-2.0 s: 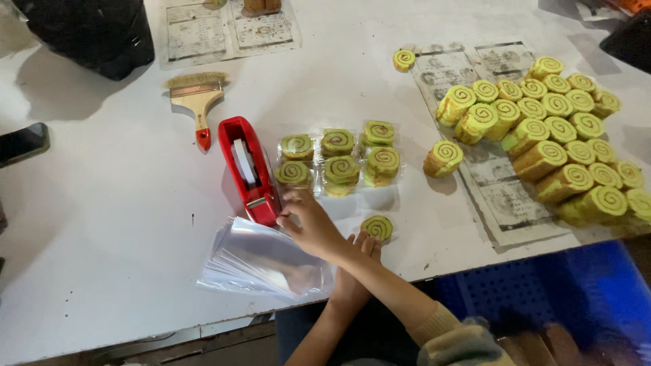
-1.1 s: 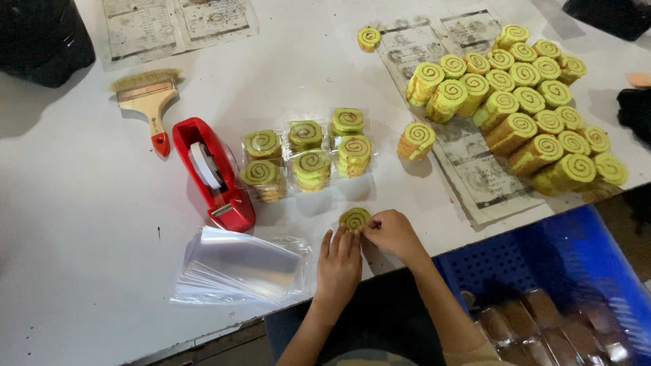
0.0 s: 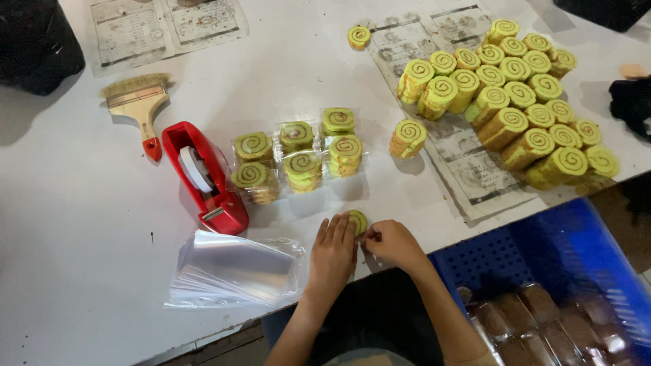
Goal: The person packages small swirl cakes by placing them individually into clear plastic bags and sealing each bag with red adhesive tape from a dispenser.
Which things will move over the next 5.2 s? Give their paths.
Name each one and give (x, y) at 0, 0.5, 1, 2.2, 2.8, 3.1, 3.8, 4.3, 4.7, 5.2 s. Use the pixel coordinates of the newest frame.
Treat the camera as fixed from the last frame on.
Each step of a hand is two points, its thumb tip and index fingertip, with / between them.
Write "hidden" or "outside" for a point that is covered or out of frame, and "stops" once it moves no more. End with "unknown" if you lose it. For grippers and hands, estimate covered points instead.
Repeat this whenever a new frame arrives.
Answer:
green swirl cake slice in clear wrapper: (354, 223) (352, 219) (354, 220) (318, 214) (272, 219) stops
clear plastic wrapper: hidden hidden hidden hidden hidden hidden (237, 268) (348, 232) (348, 234) (340, 242)
left hand: (356, 235)/(353, 220) (353, 234)/(350, 219) (353, 233)/(352, 220) (302, 230)/(297, 217) (295, 268)/(268, 246) (269, 258)/(264, 237) (222, 278)/(193, 266) (333, 270)/(334, 258) (324, 254)/(306, 226) (271, 260)/(262, 244)
right hand: (361, 243)/(365, 241) (363, 242)/(365, 242) (356, 237)/(358, 239) (331, 217)/(324, 213) (285, 227)/(276, 220) (280, 235)/(276, 224) (269, 255)/(270, 249) (377, 220)/(380, 227) (364, 233)/(360, 237) (364, 232)/(362, 233)

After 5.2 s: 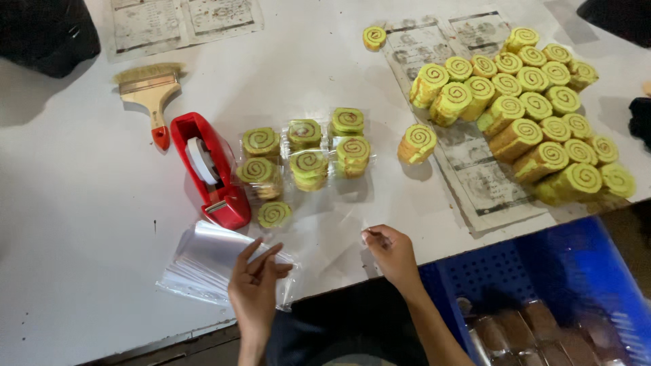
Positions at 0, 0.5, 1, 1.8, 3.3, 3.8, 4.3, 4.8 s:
green swirl cake slice: (419, 138) (419, 138) (419, 138) (417, 142) (381, 235) stops
clear plastic wrapper: (341, 244) (335, 226) (359, 231) (366, 231) (378, 231) (375, 222) (374, 215) (385, 225)
left hand: (270, 258)/(262, 240) (227, 283)/(202, 267) (366, 272)/(364, 251) (372, 283)/(373, 268) (372, 241)/(372, 234) (368, 234)/(368, 233) (366, 211)/(368, 192) (376, 221)/(379, 218)
right hand: (366, 235)/(363, 236) (363, 236)/(362, 232) (376, 235)/(382, 222) (416, 156)/(421, 126) (398, 269)/(397, 252) (371, 269)/(380, 240) stops

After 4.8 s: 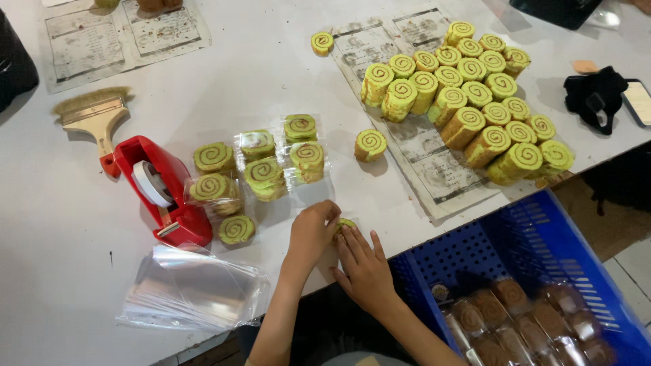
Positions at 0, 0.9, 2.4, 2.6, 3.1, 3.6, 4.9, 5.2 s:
green swirl cake slice: (345, 229) (342, 232) (303, 233) (303, 233) (305, 233) hidden (304, 230) (304, 231)
clear plastic wrapper: (343, 223) (342, 232) (305, 232) (305, 232) (307, 232) hidden (306, 230) (306, 231)
left hand: (334, 219)/(337, 217) (333, 252)/(339, 244) (307, 270)/(305, 246) (307, 272)/(304, 246) (310, 273)/(305, 245) (305, 268)/(305, 247) (303, 261)/(305, 241) (303, 260)/(304, 243)
right hand: (333, 265)/(337, 237) (343, 266)/(353, 237) (157, 226)/(165, 228) (174, 236)/(183, 239) (178, 237)/(186, 238) (248, 232)/(252, 237) (316, 237)/(318, 249) (316, 238)/(327, 256)

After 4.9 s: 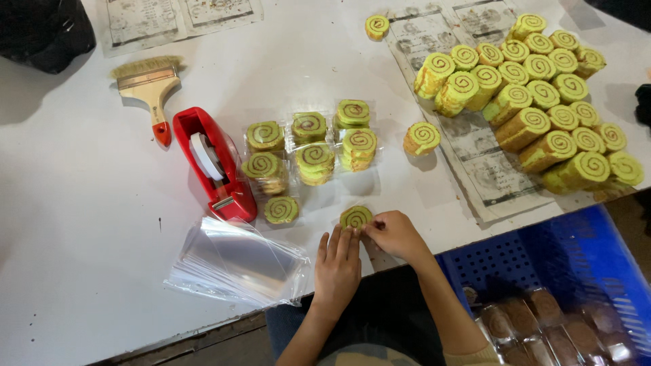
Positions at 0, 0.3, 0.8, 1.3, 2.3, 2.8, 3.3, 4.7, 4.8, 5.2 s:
green swirl cake slice: (356, 219) (357, 220) (360, 219) (361, 216) (365, 226) (349, 240) (275, 208) stops
clear plastic wrapper: (356, 219) (357, 220) (360, 219) (361, 216) (365, 226) (349, 240) (275, 208) stops
left hand: (352, 249)/(355, 230) (353, 248)/(355, 231) (361, 229)/(361, 221) (366, 225)/(363, 219) (361, 237)/(363, 226) (348, 249)/(347, 232) (221, 269)/(213, 256) (378, 253)/(376, 238) (377, 251)/(376, 238) (388, 280)/(387, 255)
right hand: (365, 227)/(366, 239) (366, 228)/(376, 247) (366, 237)/(370, 239) (370, 232)/(370, 229) (369, 231)/(380, 224) (355, 248)/(349, 230) (289, 217)/(279, 212) (396, 201)/(406, 201) (423, 187)/(427, 184) (441, 150)/(419, 120)

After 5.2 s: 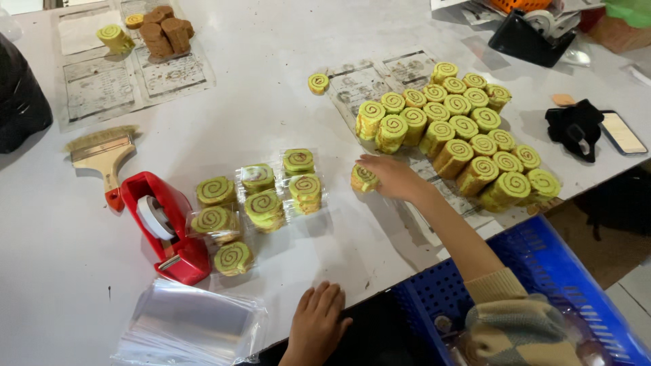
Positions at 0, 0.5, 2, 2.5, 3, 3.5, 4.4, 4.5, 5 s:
green swirl cake slice: (364, 175) (365, 175) (337, 261) (338, 259) (338, 259) (338, 257) (338, 260) stops
clear plastic wrapper: (328, 264) (329, 268) (333, 263) (334, 249) (335, 248) (334, 243) (340, 258) stops
left hand: (348, 320)/(342, 294) (338, 308)/(340, 306) (339, 292)/(337, 292) (326, 261)/(325, 260) (323, 257)/(324, 257) (317, 255)/(317, 227) (338, 276)/(342, 265) (334, 279)/(340, 267) (339, 281)/(344, 272)
right hand: (381, 186)/(357, 162) (370, 192)/(362, 164) (347, 265)/(341, 238) (339, 303)/(336, 276) (327, 305)/(334, 267) (324, 306)/(333, 266) (340, 294)/(337, 261) (340, 295)/(336, 267) (349, 291)/(344, 266)

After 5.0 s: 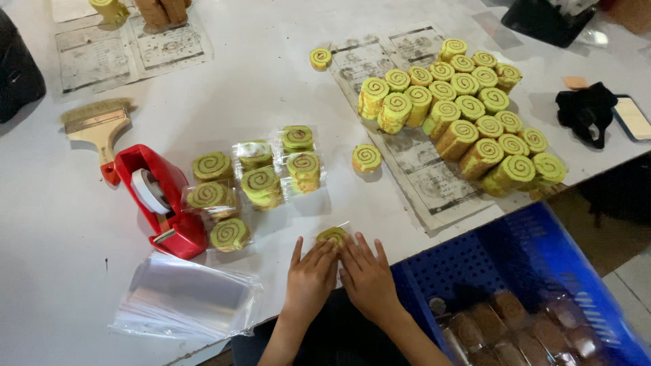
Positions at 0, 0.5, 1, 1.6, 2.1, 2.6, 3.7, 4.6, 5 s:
green swirl cake slice: (333, 240) (322, 238) (326, 236) (330, 235) (326, 235) (323, 239) (316, 239) (321, 237) (321, 237)
clear plastic wrapper: (335, 236) (322, 237) (328, 234) (330, 235) (328, 234) (325, 238) (316, 239) (321, 237) (321, 237)
left hand: (333, 258)/(338, 249) (321, 265)/(324, 246) (316, 299)/(312, 281) (289, 332)/(285, 312) (339, 311)/(333, 287) (331, 274)/(325, 248) (314, 260)/(319, 251) (319, 262)/(323, 248) (322, 252)/(320, 242)
right hand: (343, 268)/(338, 244) (319, 248)/(315, 243) (159, 238)/(158, 220) (155, 221)/(166, 222) (158, 229)/(165, 226) (160, 242)/(167, 239) (322, 228)/(323, 224) (329, 244)/(345, 239) (332, 248)/(346, 239)

